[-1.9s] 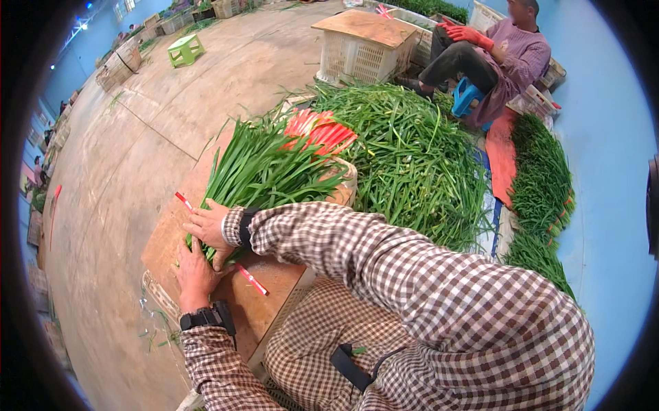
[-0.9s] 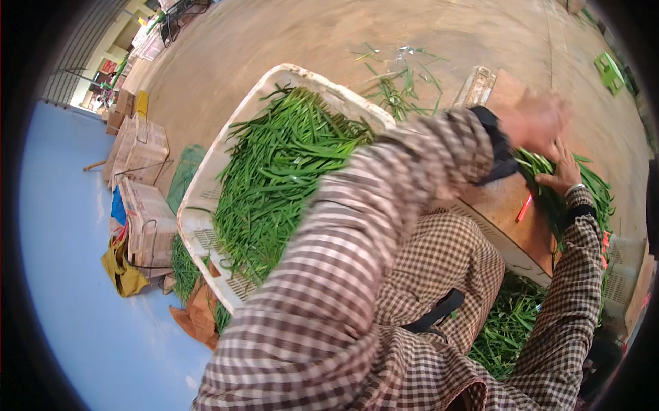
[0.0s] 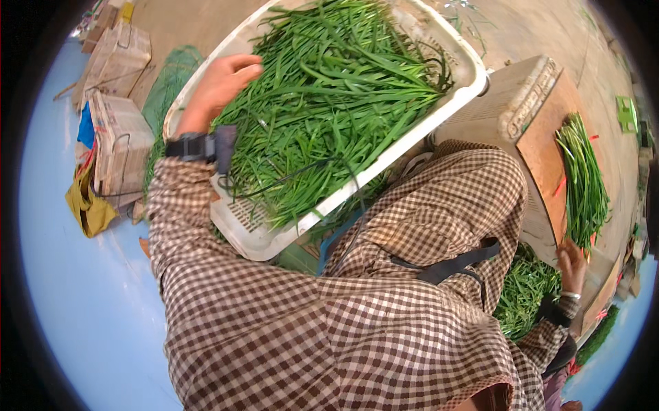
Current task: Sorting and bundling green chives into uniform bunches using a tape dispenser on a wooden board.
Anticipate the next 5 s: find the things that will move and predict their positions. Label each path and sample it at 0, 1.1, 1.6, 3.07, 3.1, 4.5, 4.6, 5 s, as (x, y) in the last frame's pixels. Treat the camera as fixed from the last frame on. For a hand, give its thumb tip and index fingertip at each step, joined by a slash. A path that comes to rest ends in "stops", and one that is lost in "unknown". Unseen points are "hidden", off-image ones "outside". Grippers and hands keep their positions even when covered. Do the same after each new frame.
bunch of chives with pale stem ends: (319, 175) (319, 175) (357, 172) (340, 186) (342, 185) (321, 203) (338, 181) (368, 156)
left hand: (260, 65)/(263, 58) (310, 277)/(310, 290) (319, 215)/(313, 188) (317, 194)/(323, 196) (318, 197)/(325, 198) (289, 137)/(346, 163) (289, 135)/(345, 164) (297, 163)/(311, 162)
right hand: (563, 253)/(566, 241) (553, 211)/(555, 195) (547, 222)/(550, 204) (502, 199)/(502, 167) (488, 201)/(486, 168) (317, 196)/(305, 169) (331, 172)/(325, 150) (377, 129)/(377, 112)

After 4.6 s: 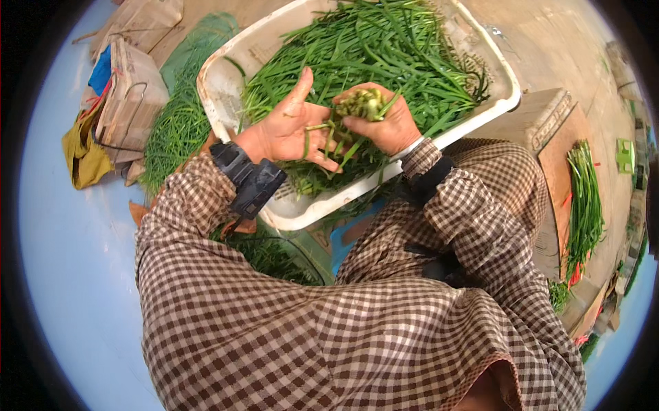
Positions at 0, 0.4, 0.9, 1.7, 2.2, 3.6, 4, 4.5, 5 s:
bunch of chives with pale stem ends: (352, 128) (382, 118) (369, 123) (409, 100) (496, 80) (519, 150) (521, 177) (541, 166) (533, 202)
left hand: (312, 71)/(358, 119) (308, 111)/(320, 116) (326, 146)/(332, 150) (373, 116)/(369, 111) (383, 141)/(381, 116) (416, 131)/(413, 130) (417, 130)/(413, 127) (422, 129)/(421, 128) (424, 129)/(421, 126)
right hand: (345, 121)/(344, 97) (399, 90)/(401, 75) (358, 119)/(357, 98) (438, 71)/(437, 65) (567, 77)/(554, 64) (394, 230)/(395, 193) (395, 252)/(400, 226) (418, 269)/(427, 237) (510, 344)/(495, 315)

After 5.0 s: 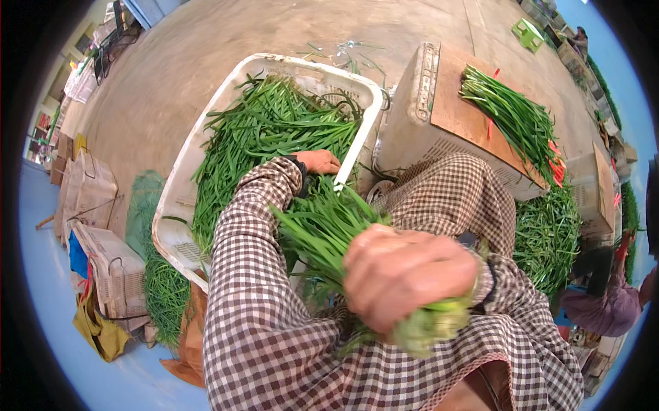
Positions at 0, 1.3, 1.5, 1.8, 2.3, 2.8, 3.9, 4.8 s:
bunch of chives with pale stem ends: (340, 241) (581, 217) (582, 204) (576, 217) (569, 223) (574, 225) (522, 238) (515, 239)
left hand: (339, 172)/(338, 170) (507, 131)/(509, 105) (587, 183)/(586, 125) (581, 213)/(597, 200) (536, 229)/(536, 224) (581, 215)/(580, 162) (536, 223)/(539, 250) (517, 260)/(517, 254)
right hand: (403, 348)/(383, 329) (612, 188)/(606, 186) (608, 167)/(602, 168) (606, 182)/(600, 185) (596, 199)/(593, 200) (594, 195)/(593, 204) (564, 188)/(559, 190) (554, 207)/(546, 211)

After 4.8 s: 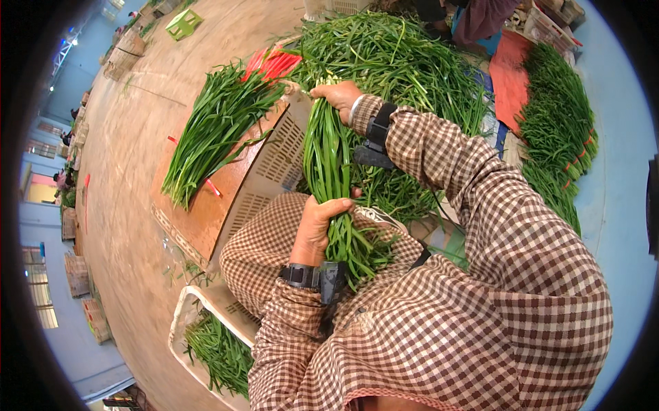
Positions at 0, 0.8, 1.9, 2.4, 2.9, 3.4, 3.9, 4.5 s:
bunch of chives with pale stem ends: (332, 175) (290, 201) (291, 241) stops
left hand: (348, 199)/(348, 183) (280, 241)/(299, 237) (286, 287)/(294, 287) (281, 293)/(290, 290) (282, 294)/(292, 293) (282, 293)/(293, 292) (287, 290)/(309, 279) (293, 292)/(303, 288)
right hand: (307, 90)/(317, 95) (348, 145)/(337, 140) (319, 184)/(327, 184) (353, 132)/(359, 132) (329, 169)/(328, 168) (361, 170)/(357, 157) (358, 189)/(354, 188) (317, 157)/(315, 140)

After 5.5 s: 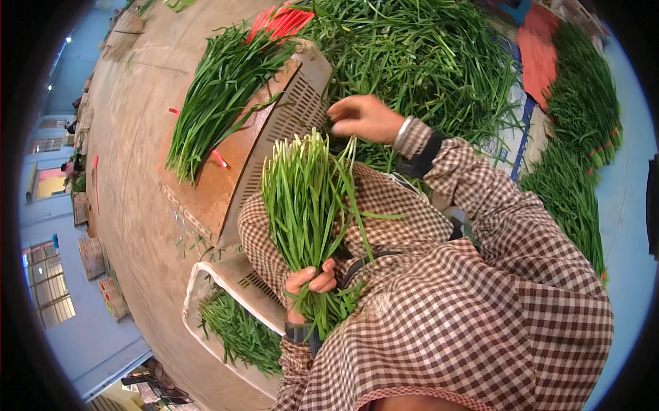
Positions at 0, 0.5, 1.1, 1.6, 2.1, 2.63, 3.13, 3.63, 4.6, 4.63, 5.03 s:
bunch of chives with pale stem ends: (306, 216) (306, 217) (305, 220) (306, 217) (307, 218) (307, 216) (309, 218) (309, 217) (292, 216) stops
left hand: (311, 268)/(322, 268) (308, 260)/(318, 261) (309, 264)/(317, 263) (318, 267)/(324, 268) (314, 266)/(322, 268) (324, 266)/(324, 256) (326, 268)/(321, 253) (327, 268)/(322, 256) (303, 262)/(295, 247) stops
right hand: (336, 127)/(333, 117) (354, 143)/(358, 139) (314, 150)/(321, 143) (361, 79)/(361, 81) (342, 141)/(338, 139) (335, 157)/(332, 133) (331, 154)/(338, 146) (348, 100)/(362, 74) (341, 174)/(344, 168) (341, 174)/(343, 168) (351, 126)/(356, 128)

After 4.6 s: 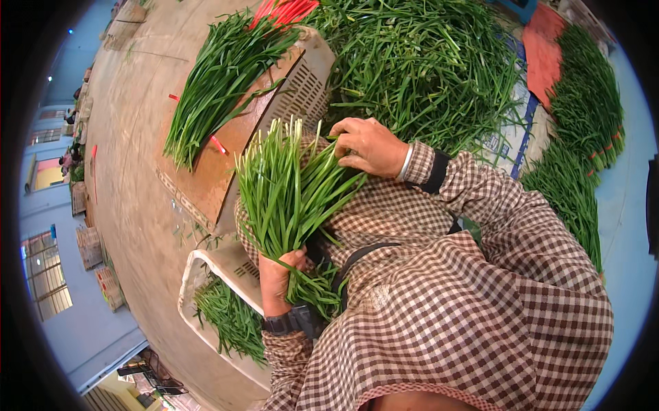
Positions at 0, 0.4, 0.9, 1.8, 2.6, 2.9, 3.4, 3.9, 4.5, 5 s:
bunch of chives with pale stem ends: (290, 203) (292, 201) (289, 203) (290, 206) (293, 205) (291, 205) (290, 206) (278, 199) (283, 198) (285, 197)
right hand: (342, 162)/(345, 156) (354, 114)/(359, 116) (337, 160)/(344, 153) (328, 155)/(327, 149) (381, 89)/(383, 89) (319, 154)/(320, 148) (356, 91)/(354, 99) (315, 125)/(311, 118) (347, 147)/(342, 142) (337, 152)/(337, 141)

